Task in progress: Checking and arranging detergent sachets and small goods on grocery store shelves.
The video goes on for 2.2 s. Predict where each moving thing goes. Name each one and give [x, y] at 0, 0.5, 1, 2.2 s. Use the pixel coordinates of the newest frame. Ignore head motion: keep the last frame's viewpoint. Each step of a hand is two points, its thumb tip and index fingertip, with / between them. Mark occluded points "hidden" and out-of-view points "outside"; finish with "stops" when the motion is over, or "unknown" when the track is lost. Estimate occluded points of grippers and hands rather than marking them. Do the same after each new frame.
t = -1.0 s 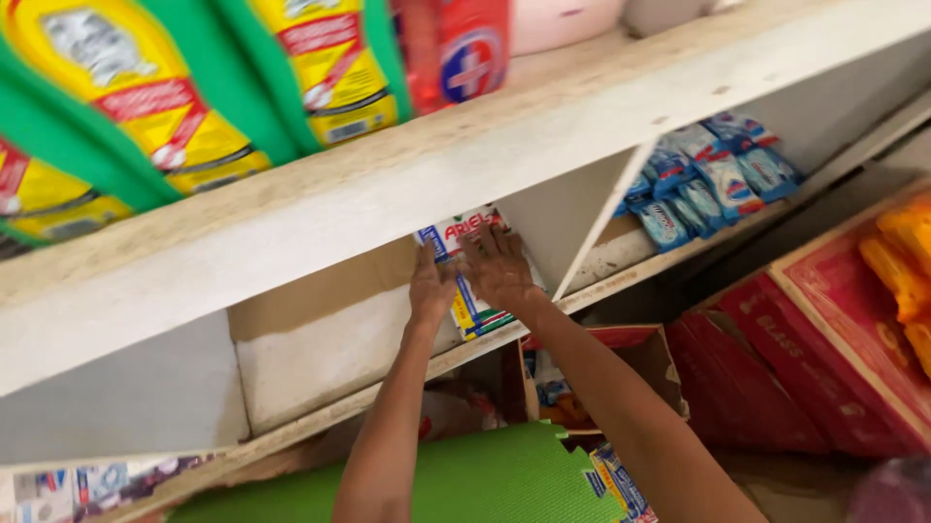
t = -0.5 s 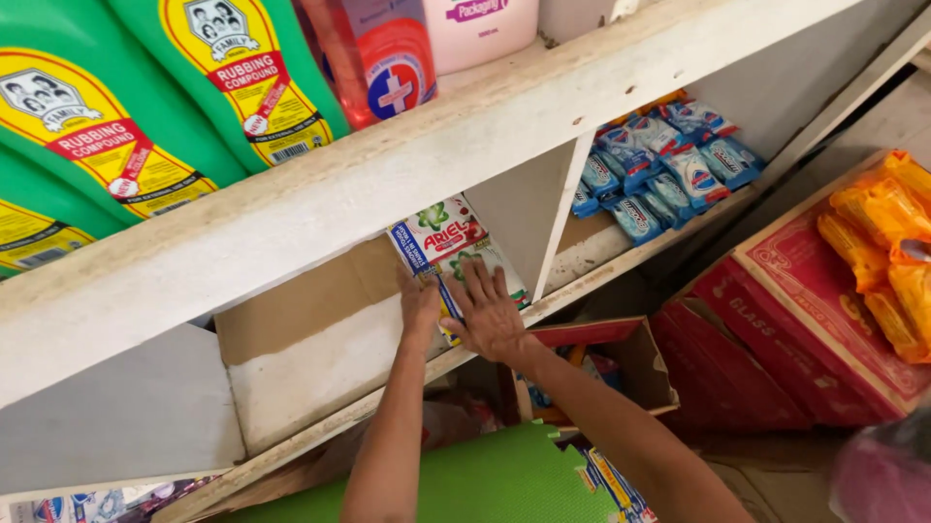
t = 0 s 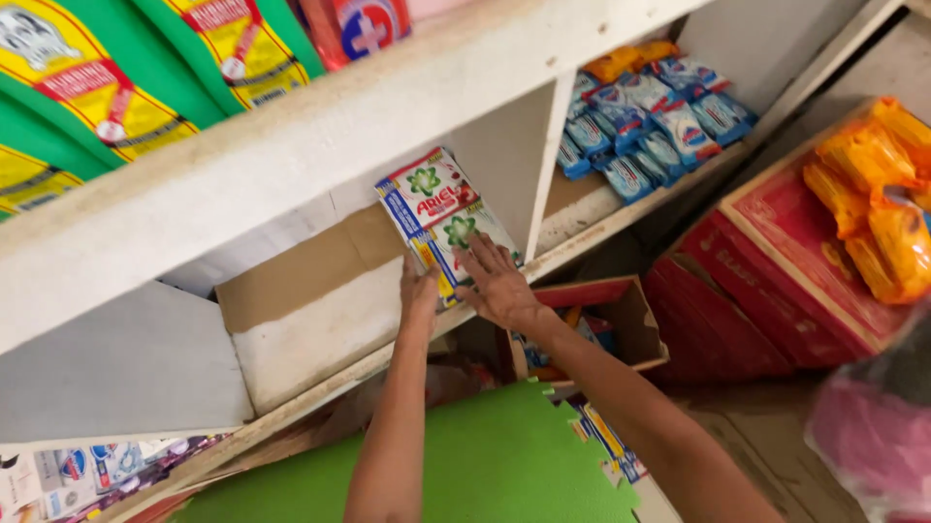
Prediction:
Ariel detergent sachet pack: hidden [647, 430] [627, 402] [639, 406]
left hand: [437, 269]/[418, 248] [531, 380]/[541, 372] [570, 394]/[592, 393] [565, 396]/[595, 391]
right hand: [458, 295]/[459, 252] [621, 345]/[617, 345] [629, 409]/[632, 391] [604, 426]/[611, 402]

